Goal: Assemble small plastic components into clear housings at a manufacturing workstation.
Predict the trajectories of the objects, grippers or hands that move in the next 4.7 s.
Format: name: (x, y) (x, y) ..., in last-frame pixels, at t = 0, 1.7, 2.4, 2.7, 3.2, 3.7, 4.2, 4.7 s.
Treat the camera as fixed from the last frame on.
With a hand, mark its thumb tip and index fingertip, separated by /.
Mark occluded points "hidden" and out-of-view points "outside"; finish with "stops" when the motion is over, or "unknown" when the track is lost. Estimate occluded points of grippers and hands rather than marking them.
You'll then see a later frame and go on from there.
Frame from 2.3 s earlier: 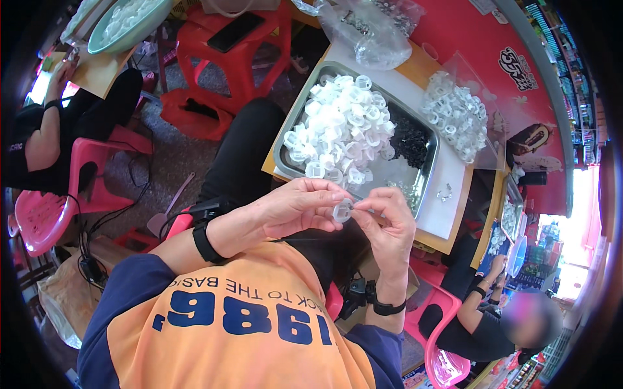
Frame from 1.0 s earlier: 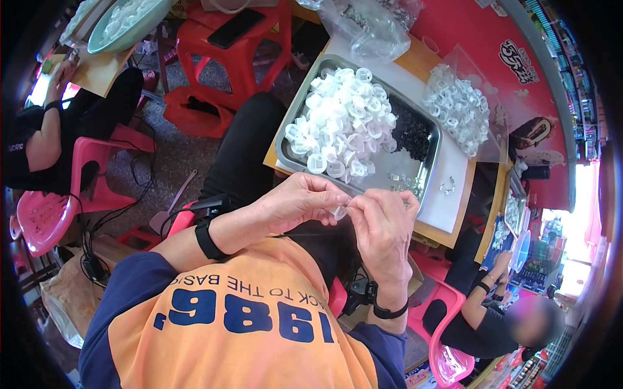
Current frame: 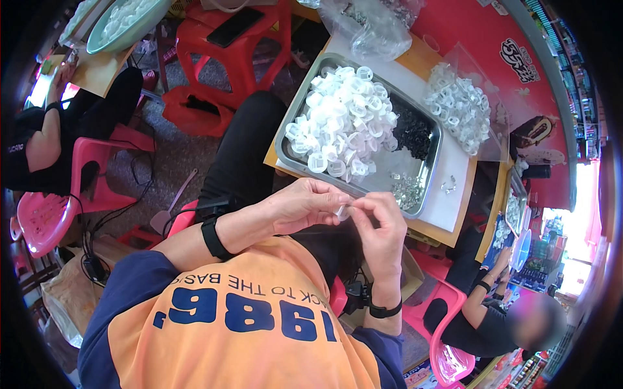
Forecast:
clear round plastic housing: (343, 212) (360, 211) (362, 208) (361, 208) (359, 210) (356, 207) (357, 211) (346, 239)
left hand: (341, 193)/(347, 201) (343, 219)/(350, 212) (345, 216)/(353, 208) (343, 215)/(351, 207) (342, 217)/(351, 210) (343, 211)/(347, 206) (343, 213)/(344, 207) (338, 224)/(349, 219)
right hand: (352, 207)/(357, 200) (355, 220)/(366, 216) (358, 215)/(371, 210) (357, 216)/(370, 209) (354, 216)/(369, 214) (351, 215)/(364, 212) (354, 216)/(366, 213) (345, 242)/(359, 231)

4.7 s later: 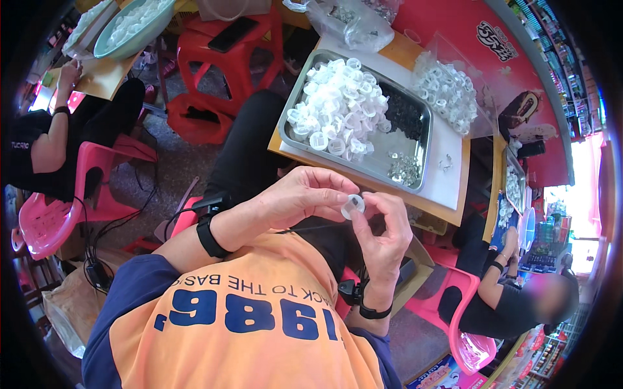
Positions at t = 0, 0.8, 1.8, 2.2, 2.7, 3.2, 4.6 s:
clear round plastic housing: (352, 206) (331, 239) (336, 224) (334, 221) (332, 232) (341, 220) (322, 210)
left hand: (343, 191)/(353, 188) (335, 225)/(338, 229) (332, 210)/(340, 209) (333, 207)/(338, 210) (332, 215)/(336, 221) (331, 216)/(337, 212) (315, 196)/(326, 195)
right hand: (352, 210)/(364, 195) (337, 239)/(343, 237) (342, 219)/(349, 222) (341, 223)/(345, 217) (339, 229)/(342, 224) (342, 226)/(347, 222) (372, 189)/(369, 190)

